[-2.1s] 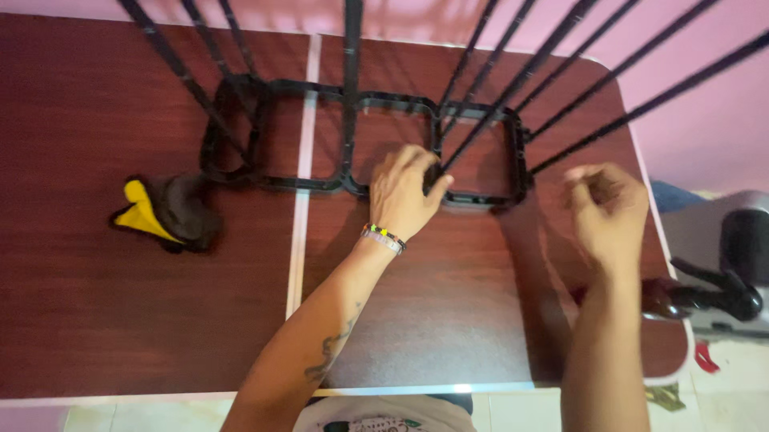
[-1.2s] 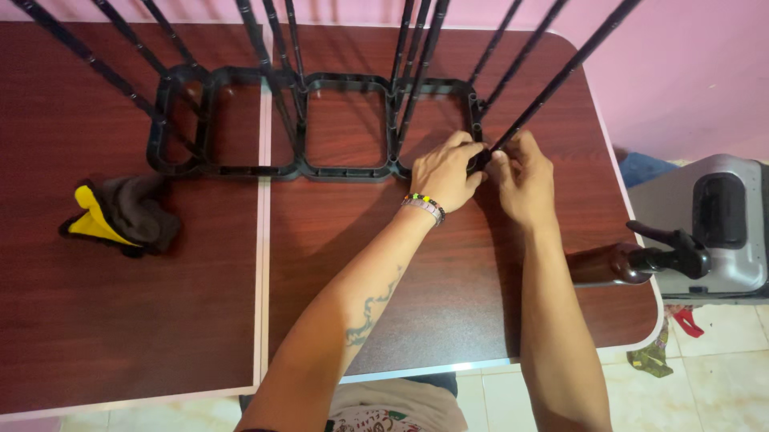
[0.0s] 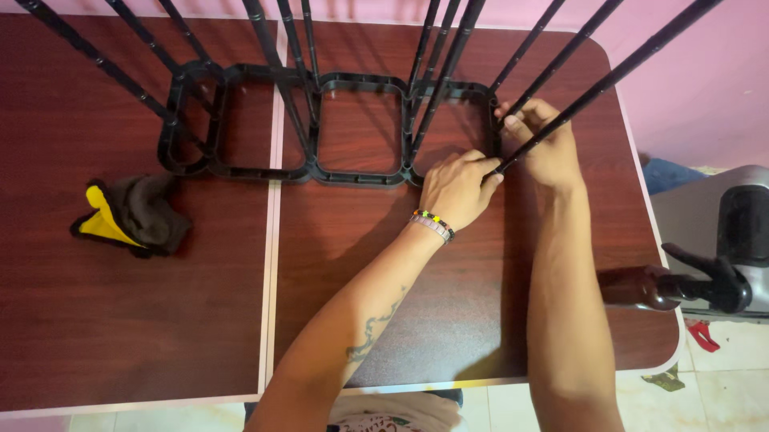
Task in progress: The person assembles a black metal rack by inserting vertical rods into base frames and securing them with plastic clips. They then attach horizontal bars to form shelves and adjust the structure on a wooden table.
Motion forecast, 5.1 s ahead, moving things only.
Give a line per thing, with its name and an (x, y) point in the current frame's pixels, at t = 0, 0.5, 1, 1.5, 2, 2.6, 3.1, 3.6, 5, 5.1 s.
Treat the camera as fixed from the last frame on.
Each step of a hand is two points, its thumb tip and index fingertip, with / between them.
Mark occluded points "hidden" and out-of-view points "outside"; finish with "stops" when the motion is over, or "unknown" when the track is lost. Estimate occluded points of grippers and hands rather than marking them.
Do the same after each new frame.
left hand: (498, 177)/(497, 166) (497, 185)/(498, 162) (402, 167)/(402, 138) (407, 168)/(404, 156) (406, 169)/(405, 156) (404, 169)/(401, 161) (401, 167)/(399, 158) (399, 169)/(395, 167) (387, 175)/(386, 169) (387, 177)/(388, 162)
right hand: (505, 118)/(504, 106) (507, 127)/(507, 117) (506, 129)/(505, 120) (519, 132)/(513, 115) (503, 173)/(505, 167) (505, 180)/(505, 154) (497, 136)/(493, 131) (492, 140)/(491, 133) (488, 115)/(496, 111) (486, 116)/(495, 112)

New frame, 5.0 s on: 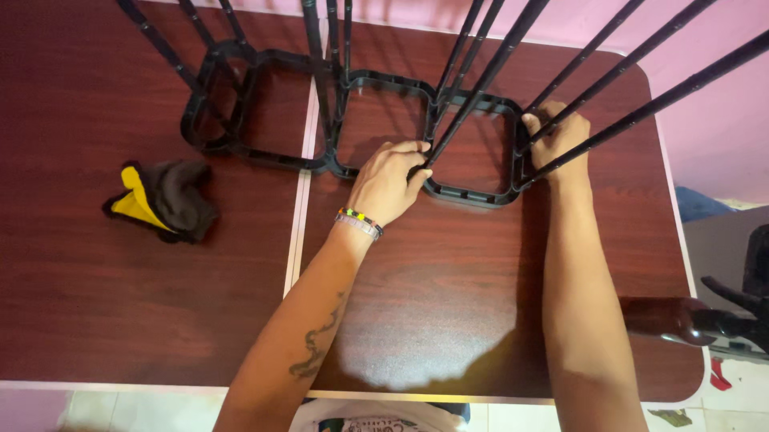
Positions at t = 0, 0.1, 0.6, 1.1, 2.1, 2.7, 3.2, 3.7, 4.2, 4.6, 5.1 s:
black shoe rack: (384, 84) (383, 85) (385, 88) (381, 87) (381, 93) (338, 115) (339, 110) (348, 109) (354, 106) stops
left hand: (425, 171)/(424, 166) (426, 173)/(427, 158) (440, 164)/(440, 155) (436, 163)/(433, 154) (391, 245)/(392, 199) (212, 157)/(212, 142) (227, 155)/(225, 137) (236, 146)/(230, 138) stops
right hand: (527, 117)/(536, 113) (526, 118)/(535, 113) (527, 123)/(534, 121) (571, 159)/(547, 153) (532, 159)/(547, 176) (253, 172)/(249, 146) (230, 131)/(212, 120) (245, 134)/(224, 124) (221, 89)/(221, 75) (217, 84)/(220, 78) (218, 92)/(219, 88)

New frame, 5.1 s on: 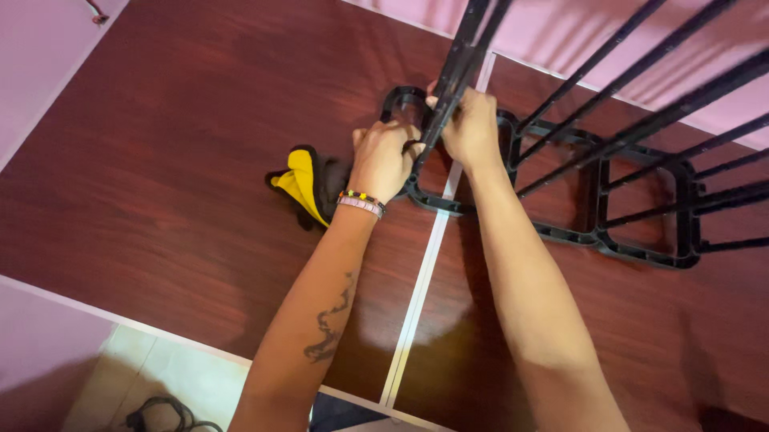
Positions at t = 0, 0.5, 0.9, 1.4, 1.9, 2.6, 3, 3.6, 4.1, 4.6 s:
left hand: (421, 147)/(418, 139) (422, 151)/(420, 144) (421, 148)/(424, 132) (417, 144)/(422, 132) (402, 154)/(421, 141) (402, 155)/(410, 126) (406, 182)/(409, 172) (407, 188)/(411, 171) (411, 199)/(413, 169) (405, 188)/(378, 123)
right hand: (430, 96)/(432, 93) (433, 103)/(437, 93) (443, 120)/(449, 96) (429, 127)/(431, 115) (430, 129)/(430, 116) (444, 143)/(434, 133) (424, 171)/(423, 157) (426, 166)/(423, 157) (423, 162)/(421, 152) (422, 157)/(423, 149)

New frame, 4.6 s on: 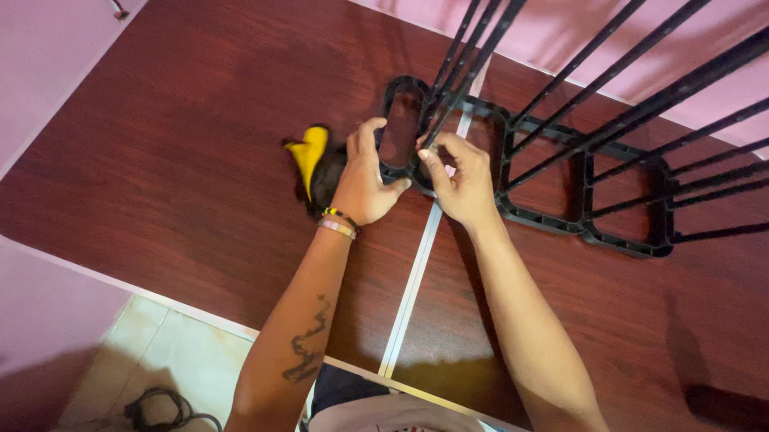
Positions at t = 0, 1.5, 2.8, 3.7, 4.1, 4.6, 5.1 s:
black shoe rack: (553, 132) (652, 105) (658, 115) (601, 118) (594, 118) (588, 124) (602, 117)
yellow and grey cloth: (315, 168) (315, 168) (315, 168) (315, 168) (315, 168) (327, 153) (345, 167)
left hand: (406, 183)/(381, 119) (355, 82)/(315, 55) (436, 121)/(395, 67) (498, 197)/(458, 134) (484, 269)/(484, 235) (395, 182)/(366, 140) (399, 162)/(391, 139)
right hand: (423, 153)/(424, 145) outside outside (689, 289)/(701, 286) (686, 290)/(705, 278) (671, 301)/(700, 282) (657, 293)/(667, 286)

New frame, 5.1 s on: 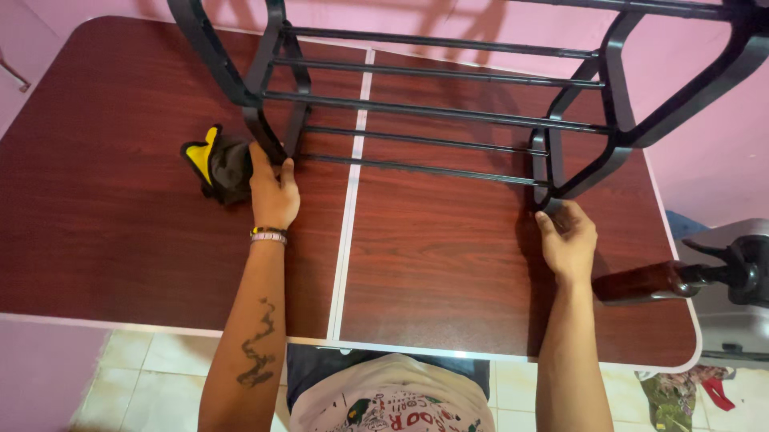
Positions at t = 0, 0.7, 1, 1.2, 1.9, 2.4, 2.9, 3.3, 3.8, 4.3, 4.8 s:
black shoe rack: (445, 78) (447, 77) (430, 74) (414, 75) (413, 78) (408, 87) (405, 84) (407, 84) (408, 83) (410, 83) (402, 82)
left hand: (288, 159)/(273, 141) (290, 163)/(276, 142) (296, 165)/(243, 139) (301, 169)/(235, 147) (544, 100)/(554, 93) (565, 64)/(566, 59) (568, 58)/(568, 53) (559, 65)/(566, 55) (572, 52)/(573, 49) (574, 60)/(571, 62) (559, 90)/(569, 60)
right hand: (541, 216)/(547, 208) (546, 218)/(553, 210) (535, 219)/(543, 214) (521, 221)/(526, 215) (624, 155)/(622, 145) (617, 83)/(605, 71) (615, 74)/(600, 65) (611, 73)/(597, 66) (618, 74)/(602, 69) (611, 72)/(593, 76) (605, 76)/(593, 68)

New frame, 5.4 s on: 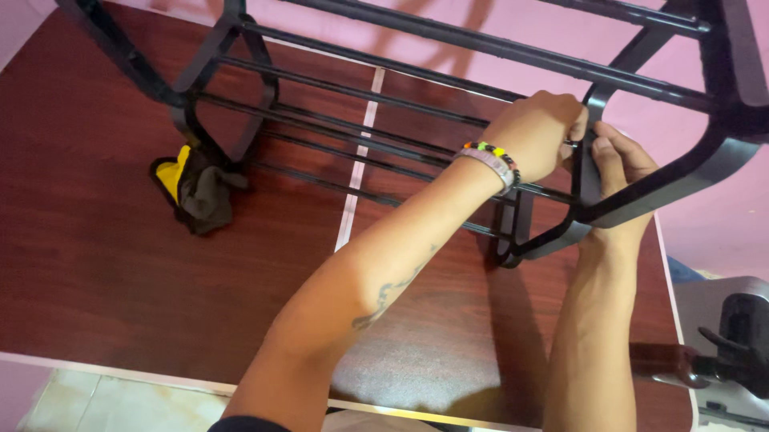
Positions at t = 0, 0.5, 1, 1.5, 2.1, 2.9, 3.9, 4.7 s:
black shoe rack: (402, 102) (404, 101) (407, 101) (406, 110) (405, 105) (421, 99) (421, 98) (415, 97)
right hand: (605, 139)/(599, 126) (607, 137)/(603, 124) (609, 136)/(605, 126) (603, 136)/(598, 123) (596, 134)/(594, 122) (707, 96)/outside (724, 82)/(747, 61) (762, 73)/(752, 56)

